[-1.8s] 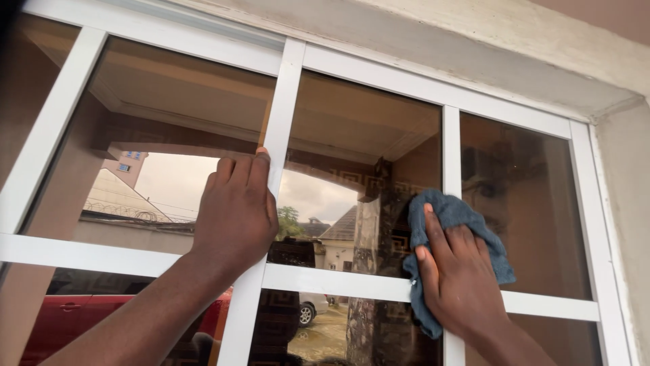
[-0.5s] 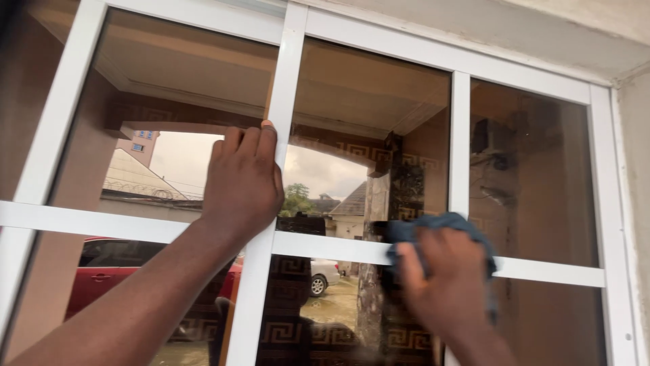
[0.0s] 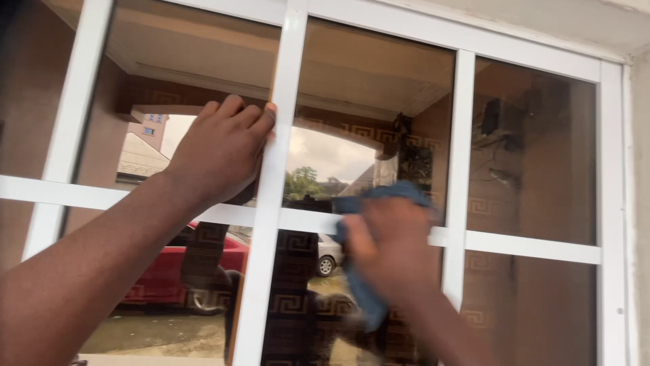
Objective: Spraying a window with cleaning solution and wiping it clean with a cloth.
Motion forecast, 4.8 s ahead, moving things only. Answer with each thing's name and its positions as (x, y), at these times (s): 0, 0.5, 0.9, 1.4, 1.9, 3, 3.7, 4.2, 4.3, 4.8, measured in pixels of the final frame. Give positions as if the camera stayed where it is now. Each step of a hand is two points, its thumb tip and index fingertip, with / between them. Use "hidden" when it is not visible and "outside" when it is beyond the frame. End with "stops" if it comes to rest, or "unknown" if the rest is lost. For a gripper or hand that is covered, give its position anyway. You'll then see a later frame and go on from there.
blue cleaning cloth: (380, 232) (348, 174) (342, 236) (404, 231) (361, 186) (267, 40) (331, 3) (476, 93) (469, 151) (386, 88)
left hand: (263, 145)/(268, 107) (279, 143)/(276, 129) (287, 142)/(281, 137) (379, 218)/(376, 164) (322, 173)/(322, 132) (187, 93)/(187, 88) (239, 79)/(246, 62) (299, 78)/(288, 67) (297, 75)/(288, 63) (296, 79)/(290, 51)
right hand: (349, 221)/(360, 215) (308, 173)/(316, 149) (302, 227)/(302, 202) (404, 170)/(394, 180) (362, 131)/(359, 108) (261, 51)/(245, 24) (317, 25)/outside (456, 114)/(465, 95) (454, 176)/(457, 154) (368, 119)/(371, 119)

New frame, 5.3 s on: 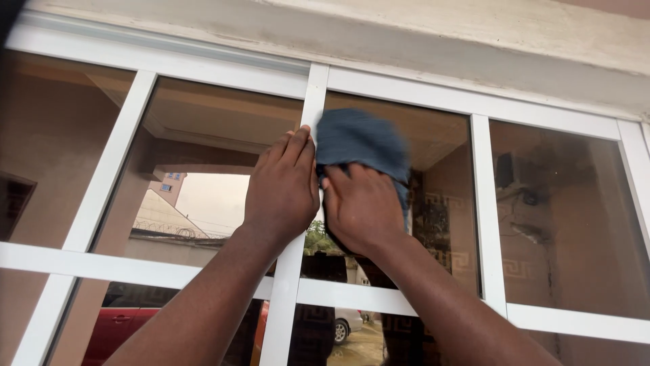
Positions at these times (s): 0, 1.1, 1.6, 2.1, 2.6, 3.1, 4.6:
blue cleaning cloth: (363, 150) (463, 217) (473, 227) (438, 122) (461, 134) (339, 241) (439, 179)
left hand: (312, 163)/(308, 139) (305, 167)/(300, 134) (304, 167)/(301, 132) (313, 166)/(309, 135) (309, 165)/(304, 132) (284, 155)/(295, 132) (278, 159)/(292, 145)
right hand: (341, 174)/(346, 173) (429, 191)/(429, 179) (430, 217)/(438, 193) (378, 114)/(394, 119) (403, 127)/(408, 123) (315, 248)/(308, 222) (373, 187)/(375, 198)

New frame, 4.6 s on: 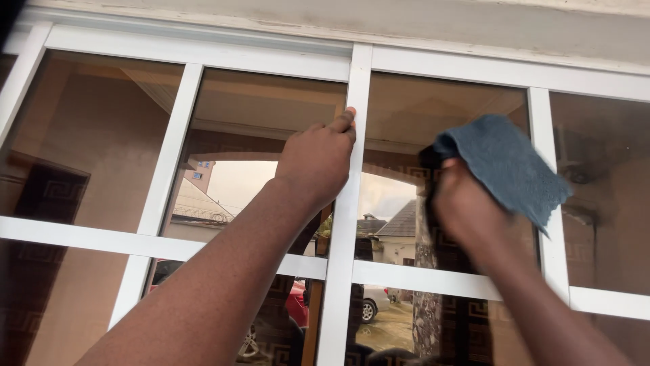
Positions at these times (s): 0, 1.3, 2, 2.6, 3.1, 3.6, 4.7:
blue cleaning cloth: (504, 168) (439, 157) (411, 245) (513, 215) (471, 174) (498, 111) (490, 105)
left hand: (335, 150)/(346, 136) (337, 154)/(349, 138) (441, 106)/(433, 121) (451, 226)/(459, 197) (331, 215)/(352, 160) (329, 219)/(355, 143) (328, 216)/(352, 138)
right hand: (430, 177)/(431, 189) (411, 167)/(413, 152) (514, 298)/(491, 301) (527, 205)/(526, 188) (478, 206)/(446, 167) (479, 136)/(468, 105) (482, 132)/(477, 92)

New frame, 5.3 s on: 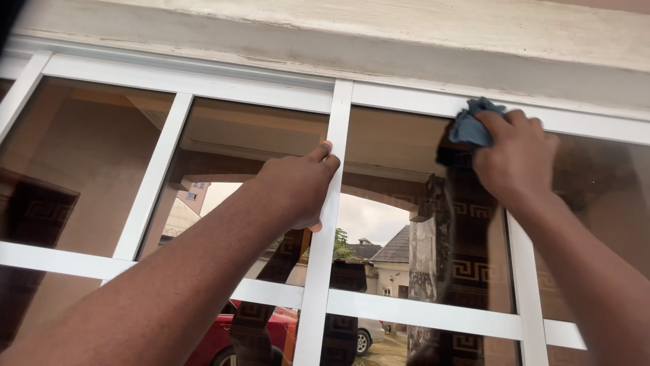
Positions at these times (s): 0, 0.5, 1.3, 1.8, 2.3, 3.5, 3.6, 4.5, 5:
blue cleaning cloth: (479, 124) (478, 233) (334, 278) (359, 278) (471, 285) (365, 214) (406, 176) (409, 202) (497, 164)
left hand: (307, 228)/(331, 159) (326, 203)/(336, 159) (318, 206)/(329, 164) (302, 210)/(333, 161) (311, 218)/(336, 163) (311, 223)/(333, 159) (309, 218)/(333, 159) (314, 223)/(330, 170) (316, 224)/(337, 160)
right hand: (475, 152)/(471, 116) (492, 256)/(481, 217) (355, 323)/(340, 272) (359, 308)/(362, 272) (472, 314)/(466, 282) (396, 224)/(366, 191) (426, 206)/(394, 179) (421, 226)/(397, 212) (486, 208)/(472, 172)

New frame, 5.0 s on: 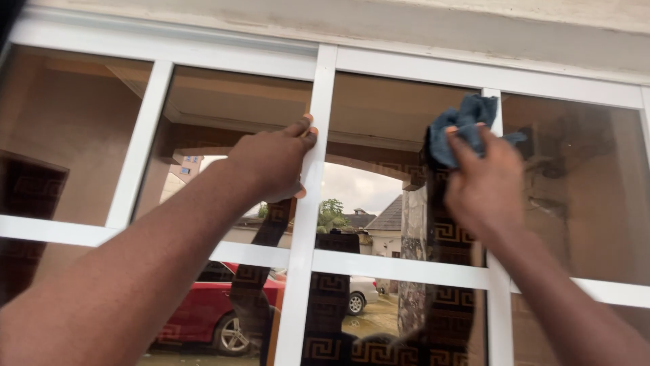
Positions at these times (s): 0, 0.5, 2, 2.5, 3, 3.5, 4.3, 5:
blue cleaning cloth: (465, 130) (415, 158) (346, 80) (409, 58) (386, 51) (303, 244) (451, 266) (449, 203)
left hand: (294, 195)/(312, 131) (290, 202)/(309, 135) (278, 213)/(299, 137) (279, 215)/(298, 138) (285, 214)/(303, 141) (240, 195)/(230, 185) (286, 200)/(303, 167) (287, 200)/(301, 173)
right hand: (455, 174)/(442, 139) (414, 191)/(408, 151) (350, 106)/(352, 67) (381, 88)/(403, 49) (367, 83)/(368, 52) (322, 277)/(290, 255) (448, 305)/(420, 268) (458, 236)/(435, 202)

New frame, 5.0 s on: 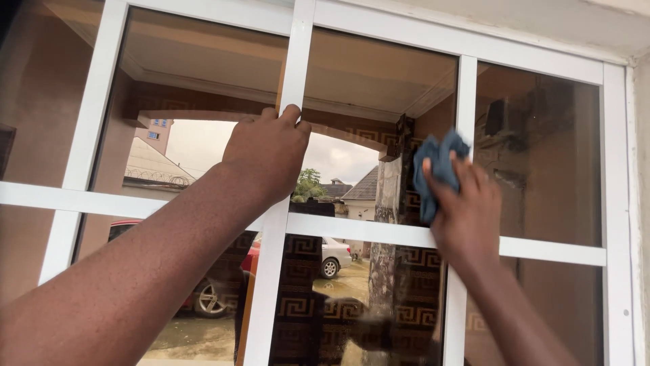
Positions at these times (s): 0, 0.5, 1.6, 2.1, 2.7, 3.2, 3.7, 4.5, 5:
blue cleaning cloth: (439, 171) (326, 209) (461, 82) (413, 79) (358, 38) (317, 153) (326, 36) (431, 140) (437, 157)
left hand: (278, 161)/(293, 134) (287, 182)/(303, 100) (296, 188)/(305, 96) (287, 185)/(299, 93) (288, 184)/(298, 89) (286, 182)/(299, 88) (286, 184)/(298, 90) (312, 175)/(286, 121) (317, 155)/(288, 104)
right hand: (444, 203)/(425, 170) (327, 245)/(312, 222) (448, 109)/(445, 84) (413, 113)/(414, 78) (364, 63)/(362, 33) (328, 181)/(317, 150) (335, 66)/(331, 35) (433, 164)/(430, 134) (434, 177)/(437, 151)

